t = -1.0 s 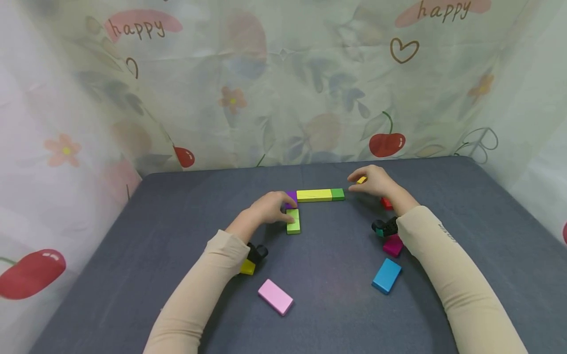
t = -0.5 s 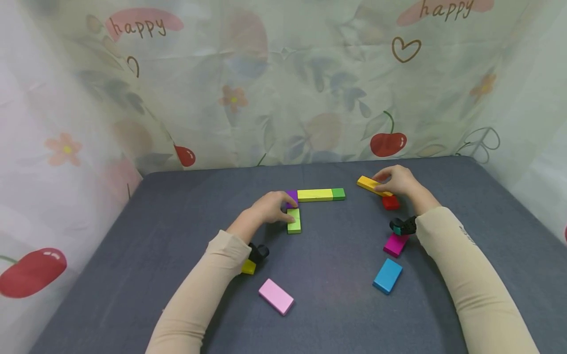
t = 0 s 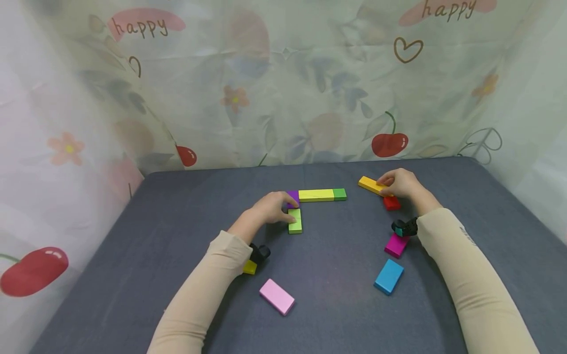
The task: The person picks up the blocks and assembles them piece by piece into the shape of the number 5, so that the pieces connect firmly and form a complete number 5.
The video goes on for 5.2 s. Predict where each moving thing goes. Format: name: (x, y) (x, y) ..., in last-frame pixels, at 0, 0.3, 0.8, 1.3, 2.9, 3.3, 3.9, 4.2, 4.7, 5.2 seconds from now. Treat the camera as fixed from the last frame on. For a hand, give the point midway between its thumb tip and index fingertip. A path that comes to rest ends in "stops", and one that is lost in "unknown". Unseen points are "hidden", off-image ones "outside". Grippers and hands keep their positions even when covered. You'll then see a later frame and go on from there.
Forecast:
long orange block: (375, 187) (375, 187) (373, 185) (364, 185) (340, 203) (335, 207) (330, 213) (327, 215) (325, 220) (325, 221)
right hand: (375, 188) (375, 188) (372, 185) (365, 184) (344, 202) (339, 206) (333, 211) (331, 214) (329, 217) (328, 218)

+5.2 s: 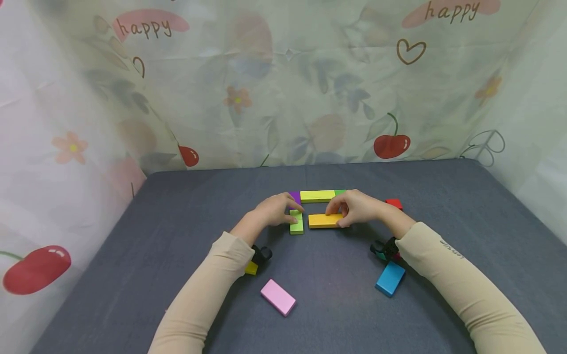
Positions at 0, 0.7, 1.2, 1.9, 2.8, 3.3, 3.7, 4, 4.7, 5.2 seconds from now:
right hand: (330, 219) (330, 219) (328, 221) (330, 220) (332, 220) (333, 219) (334, 218) (334, 218) (348, 208) (375, 200)

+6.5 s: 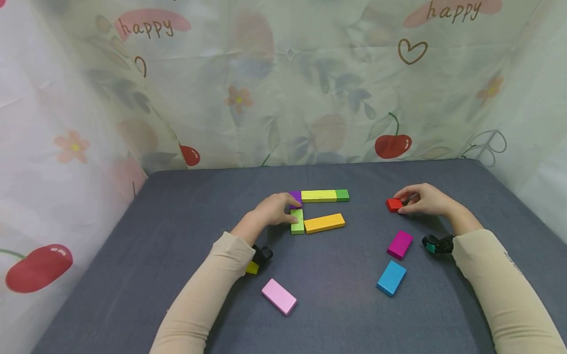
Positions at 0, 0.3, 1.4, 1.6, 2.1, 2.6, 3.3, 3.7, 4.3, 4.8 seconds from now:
small red block: (394, 205) (393, 203) (379, 205) (376, 206) (367, 210) (362, 212) (353, 215) stops
right hand: (392, 204) (391, 203) (377, 205) (374, 206) (367, 209) (361, 212) (353, 214) stops

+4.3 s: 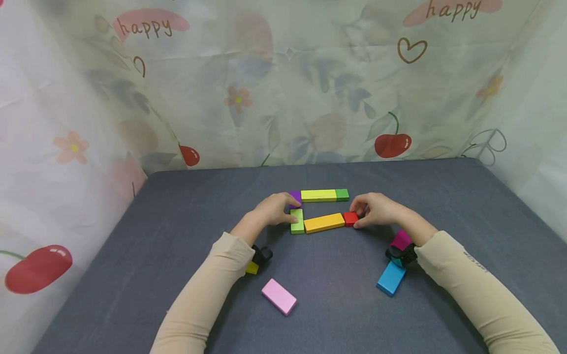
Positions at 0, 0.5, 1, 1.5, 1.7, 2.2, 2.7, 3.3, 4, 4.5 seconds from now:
magenta block: (401, 241) (401, 241) (401, 241) (401, 241) (401, 241) (401, 241) (401, 241) (401, 245) (398, 244) (390, 238)
right hand: (351, 218) (352, 217) (352, 217) (353, 216) (355, 214) (367, 213) (385, 224) (396, 239) (394, 241) (385, 236)

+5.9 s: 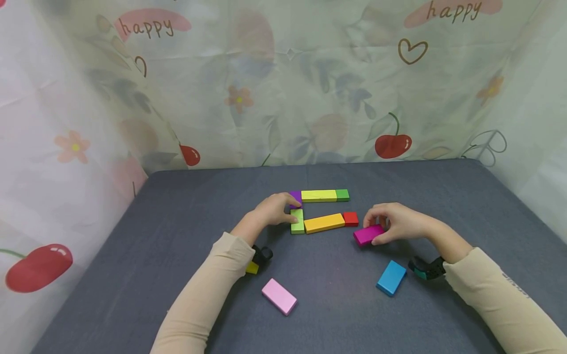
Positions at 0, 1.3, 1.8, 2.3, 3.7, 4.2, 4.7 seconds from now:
magenta block: (369, 234) (364, 239) (364, 239) (363, 238) (359, 238) stops

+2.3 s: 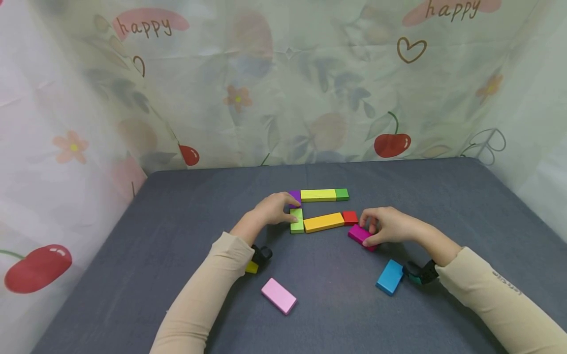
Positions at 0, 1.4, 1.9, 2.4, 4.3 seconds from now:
right hand: (360, 234) (360, 235) (360, 235) (360, 235) (383, 264)

